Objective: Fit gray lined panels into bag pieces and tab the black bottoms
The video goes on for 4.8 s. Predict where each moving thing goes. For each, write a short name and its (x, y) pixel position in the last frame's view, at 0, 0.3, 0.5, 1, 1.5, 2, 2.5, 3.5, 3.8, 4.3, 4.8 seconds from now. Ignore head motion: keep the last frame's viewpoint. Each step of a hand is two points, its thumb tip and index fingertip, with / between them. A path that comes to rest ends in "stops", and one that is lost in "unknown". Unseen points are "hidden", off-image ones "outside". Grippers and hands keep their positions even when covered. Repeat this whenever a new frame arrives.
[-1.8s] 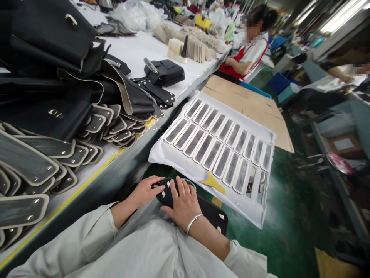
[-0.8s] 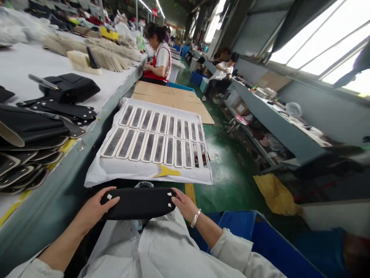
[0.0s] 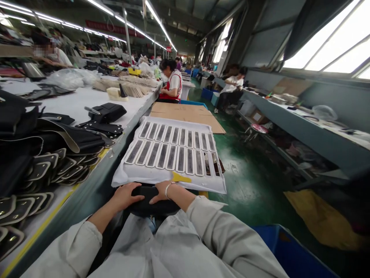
black bag piece with tabbed bottom: (149, 201) (151, 200) (156, 200) (154, 197) (153, 192) (152, 194) (153, 195) (153, 191) (153, 192) (154, 193) (153, 195)
left hand: (143, 196)/(141, 186) (133, 192)/(132, 188) (146, 195)/(145, 182) (176, 209)/(177, 183) (176, 205)/(177, 178) (176, 204)/(177, 185) (174, 210)/(177, 197) (172, 202)/(173, 190) (173, 202)/(176, 183) (174, 202)/(180, 180) (173, 202)/(178, 183)
right hand: (149, 206)/(155, 191) (166, 196)/(169, 192) (175, 196)/(174, 191) (180, 207)/(183, 190) (179, 196)/(185, 200) (182, 195)/(187, 199) (183, 198)/(183, 192) (177, 197)/(182, 200) (183, 194)/(187, 198) stops

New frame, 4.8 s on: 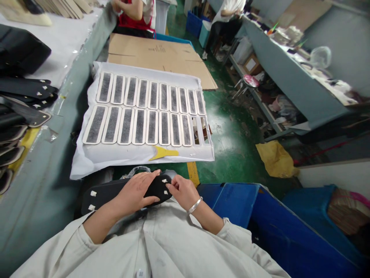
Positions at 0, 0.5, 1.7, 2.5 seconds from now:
black bag piece with tabbed bottom: (126, 195) (131, 195) (134, 197) (128, 199)
left hand: (157, 196)/(161, 172) (155, 189)/(160, 175) (153, 182)/(157, 179) (146, 182)/(149, 179)
right hand: (168, 186)/(174, 189) (168, 185)/(172, 177) (158, 182)/(158, 178) (143, 206)/(148, 176)

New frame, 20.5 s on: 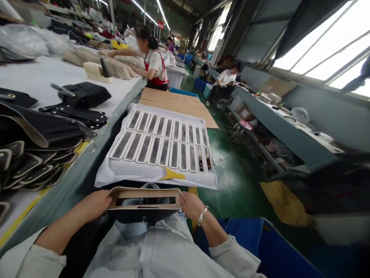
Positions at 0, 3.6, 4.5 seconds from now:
gray lined panel with black pocket: (193, 158) (194, 152) (151, 176)
left hand: (111, 197)/(110, 203) (172, 163)/(168, 153) (127, 196)/(129, 189)
right hand: (181, 198)/(181, 203) (204, 149)/(200, 153) (173, 200)/(172, 172)

